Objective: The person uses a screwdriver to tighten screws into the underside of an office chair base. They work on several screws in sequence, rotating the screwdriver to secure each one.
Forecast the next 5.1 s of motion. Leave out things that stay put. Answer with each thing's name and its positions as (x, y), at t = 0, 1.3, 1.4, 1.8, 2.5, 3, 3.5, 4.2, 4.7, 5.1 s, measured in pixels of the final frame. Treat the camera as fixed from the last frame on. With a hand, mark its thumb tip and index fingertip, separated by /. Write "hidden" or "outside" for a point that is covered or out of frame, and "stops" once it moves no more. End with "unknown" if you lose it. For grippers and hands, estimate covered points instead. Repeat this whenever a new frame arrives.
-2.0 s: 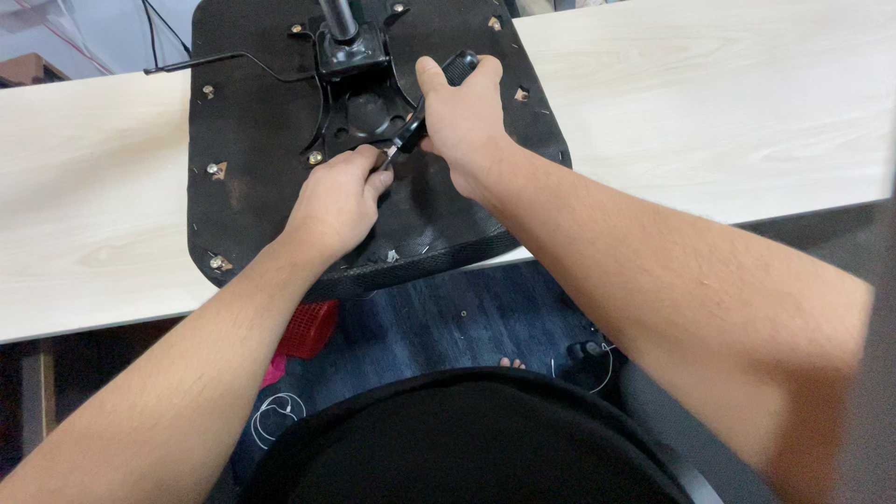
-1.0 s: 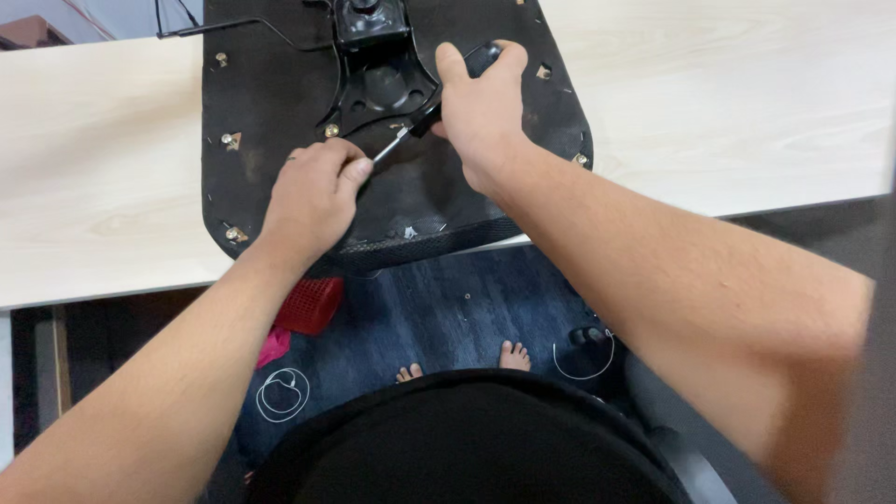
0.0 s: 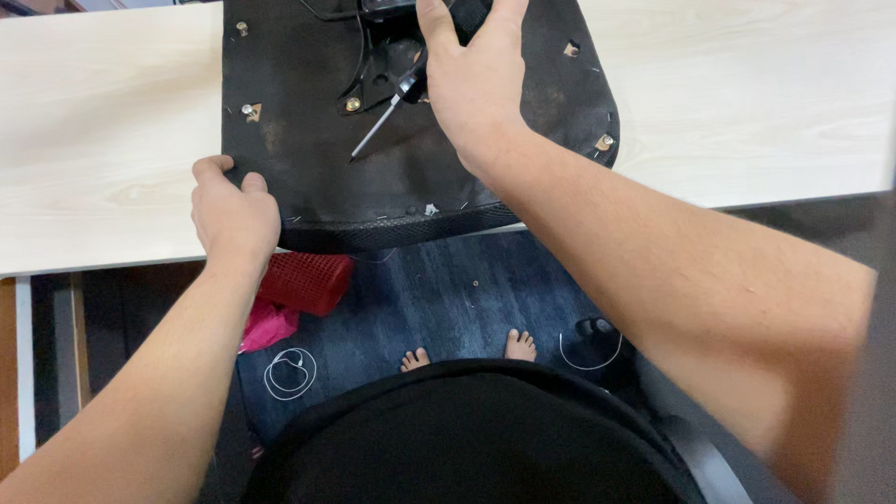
black-handled screwdriver: (416, 78) (264, 116) (266, 117) (345, 55) (377, 45) (359, 51) (361, 55) (359, 63) (361, 54) (359, 65)
brass screw: (353, 104) (353, 104) (353, 104) (353, 104) (353, 104) (339, 124) stops
left hand: (254, 183)/(223, 168) (256, 196)/(250, 187) (251, 195)/(244, 185) (283, 159)/(274, 120) (320, 135)/(334, 106) (326, 141)/(334, 115) (337, 145)/(328, 91) (343, 153)/(335, 96) stops
right hand: (427, 9)/outside (222, 77)/(276, 32) (230, 76)/(282, 35) outside outside (362, 21)/outside (377, 32)/outside (352, 46)/(352, 20) (380, 45)/(358, 0) (347, 38)/outside

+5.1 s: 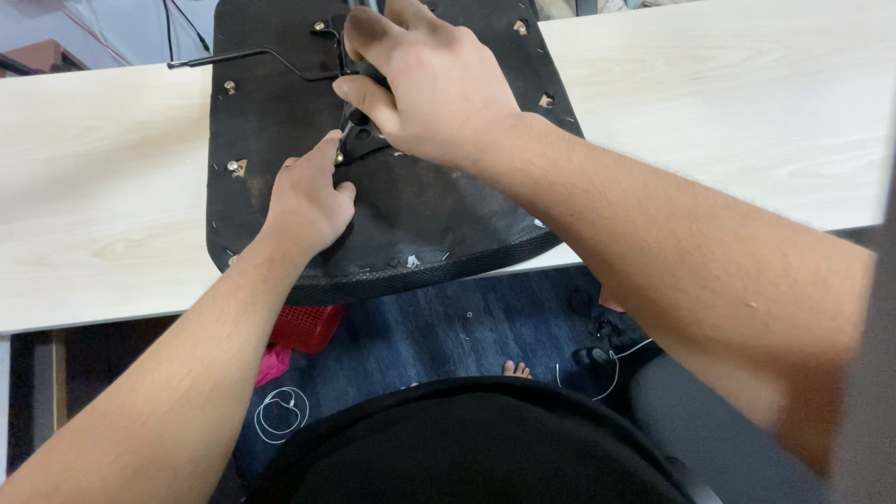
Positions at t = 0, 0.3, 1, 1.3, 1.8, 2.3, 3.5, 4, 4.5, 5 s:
black-handled screwdriver: (358, 106) (354, 106) (350, 85) (347, 87) (339, 82) (335, 88) hidden (307, 57) (308, 55) (328, 61)
left hand: (346, 189)/(334, 132) (341, 186)/(335, 133) (334, 180)/(341, 134) (335, 179)/(337, 139) (339, 178)/(337, 134) (337, 179)/(334, 136) (330, 130)/(327, 134) (341, 136)/(340, 126) (341, 144)/(337, 149) (337, 151)/(339, 142)
right hand: (348, 83)/(359, 37) (351, 86)/(348, 44) (340, 50)/(348, 13) (335, 49)/outside (315, 29)/(335, 20) (302, 33)/outside (267, 94)/(282, 64) (296, 71)/(303, 39) (308, 72)/(308, 31) (319, 76)/(319, 37)

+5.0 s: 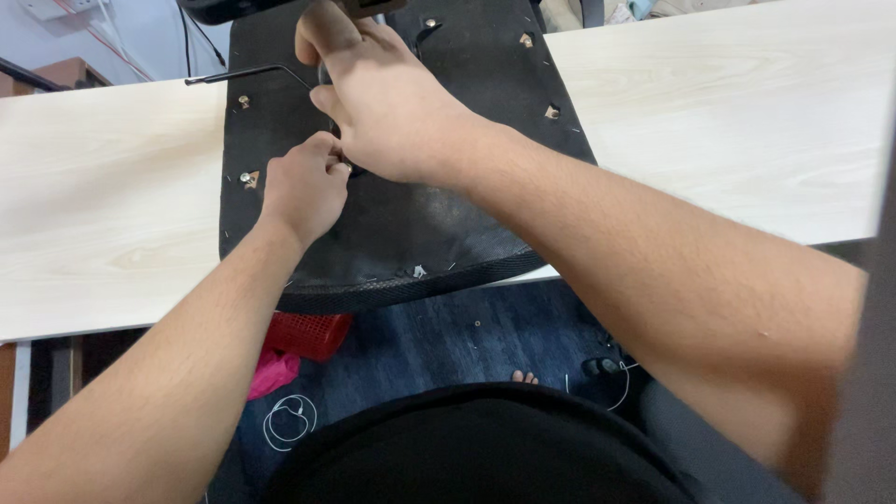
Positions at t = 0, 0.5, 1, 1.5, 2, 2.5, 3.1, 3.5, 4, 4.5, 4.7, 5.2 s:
black-handled screwdriver: (326, 81) (356, 117) (370, 119) (354, 119) (343, 126) (341, 125) (329, 116) (321, 109) (339, 135) (333, 137) (335, 128) (336, 117)
left hand: (341, 164)/(343, 156) (340, 175)/(346, 150) (330, 178)/(346, 151) (332, 178)/(347, 157) (331, 175)/(346, 157) (329, 180)/(340, 158) (335, 175)/(346, 160) (331, 176)/(341, 161) (358, 158)/(344, 154) (355, 136)/(349, 124) (359, 130)/(354, 115) (353, 121)/(349, 106)
right hand: (318, 95)/(317, 59) (352, 97)/(354, 42) (356, 82)/(387, 36) (356, 97)/(349, 61) (342, 110)/(300, 10) (316, 87)/(305, 15) (298, 107)/(303, 26) (332, 141)/(311, 93) (346, 140)/(336, 116) (329, 124)/(319, 50) (343, 133)/(324, 89) (345, 115)/(313, 54)

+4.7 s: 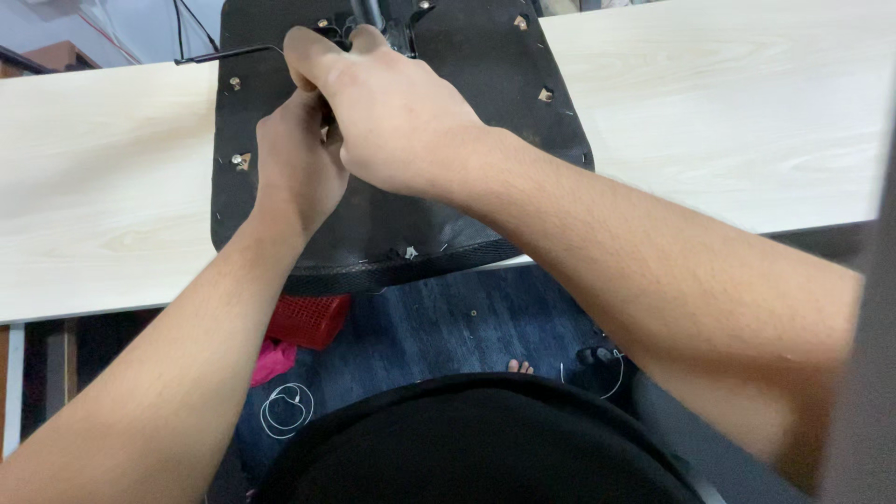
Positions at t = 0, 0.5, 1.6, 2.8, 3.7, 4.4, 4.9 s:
black-handled screwdriver: (326, 115) (327, 102) (357, 101) (340, 91) (265, 55) (302, 90) (315, 86)
left hand: (351, 116)/(346, 102) (345, 107)/(340, 92) (358, 134)/(347, 102) (324, 173)/(335, 138) (329, 175)/(328, 142) (333, 173)/(325, 124) (331, 115)/(317, 95)
right hand: (335, 119)/(314, 73) (337, 100)/(302, 35) (350, 63)/(368, 36) (335, 60)/(322, 11) (268, 71)/(224, 6) (270, 60)/(263, 7) (280, 35)/(272, 1)

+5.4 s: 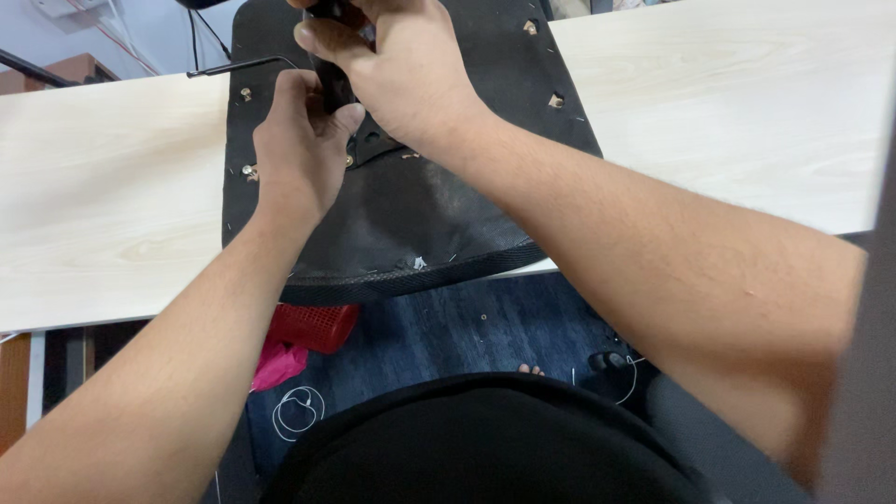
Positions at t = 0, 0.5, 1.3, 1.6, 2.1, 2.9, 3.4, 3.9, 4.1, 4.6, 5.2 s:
black-handled screwdriver: (335, 84) (342, 89) (346, 83) (342, 85) (343, 107) (328, 122) (417, 79) (361, 87) (351, 95) (333, 94) (308, 91)
left hand: (355, 111)/(328, 100) (363, 110)/(325, 92) (358, 108)/(338, 95) (359, 117)/(342, 90) (351, 120)/(345, 92) (350, 142)/(336, 107) (326, 179)/(325, 146) (318, 181)/(335, 154) (316, 178)/(334, 151) (324, 181)/(335, 149) (332, 166)/(334, 139)
right hand: (311, 33)/(310, 13) (323, 48)/(311, 13) (325, 76)/(326, 28) (331, 81)/(317, 43) (341, 69)/(339, 30) (337, 118)/(311, 101) (436, 19)/(456, 11) (360, 44)/(372, 12) (344, 55)/(349, 14) (322, 67)/(309, 22) (269, 70)/(278, 7)

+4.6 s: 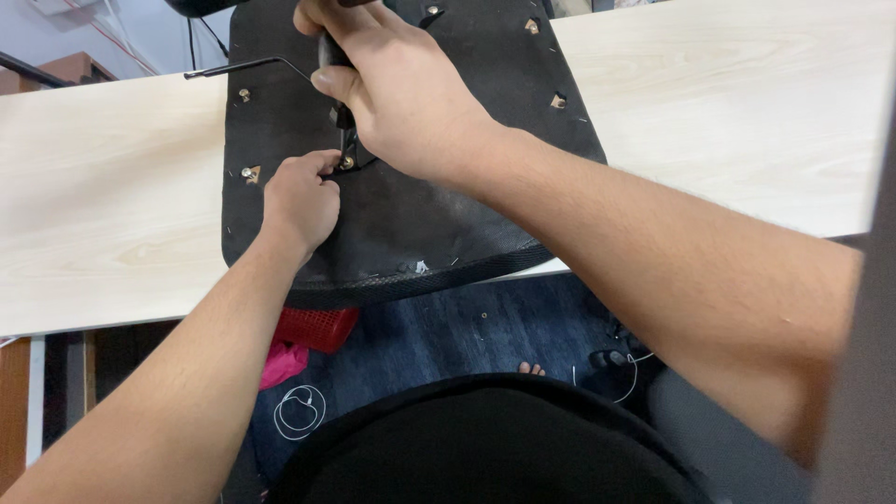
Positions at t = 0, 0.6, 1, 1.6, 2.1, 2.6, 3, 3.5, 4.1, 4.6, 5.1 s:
black-handled screwdriver: (340, 101) (314, 97) (306, 101) (304, 106) (304, 105) (307, 100) (311, 101) (318, 100) (338, 97) (353, 91) (368, 96)
left hand: (328, 186)/(338, 153) (336, 171)/(337, 144) (336, 133)/(330, 140) (342, 130)/(322, 137) (344, 121)/(320, 117) (350, 125)/(313, 125) (348, 125)/(309, 122) (349, 127)/(315, 102) (340, 136)/(333, 127) (358, 128)/(354, 109) (382, 134)/(366, 117)
right hand: (328, 73)/(316, 28) (276, 77)/(285, 13) (282, 70)/(260, 12) (261, 77)/(263, 21) (259, 59)/(287, 32) (275, 49)/(291, 50) (266, 59)/(270, 22) (290, 82)/(283, 52) (301, 102)/(293, 42) (330, 98)/(321, 29) outside

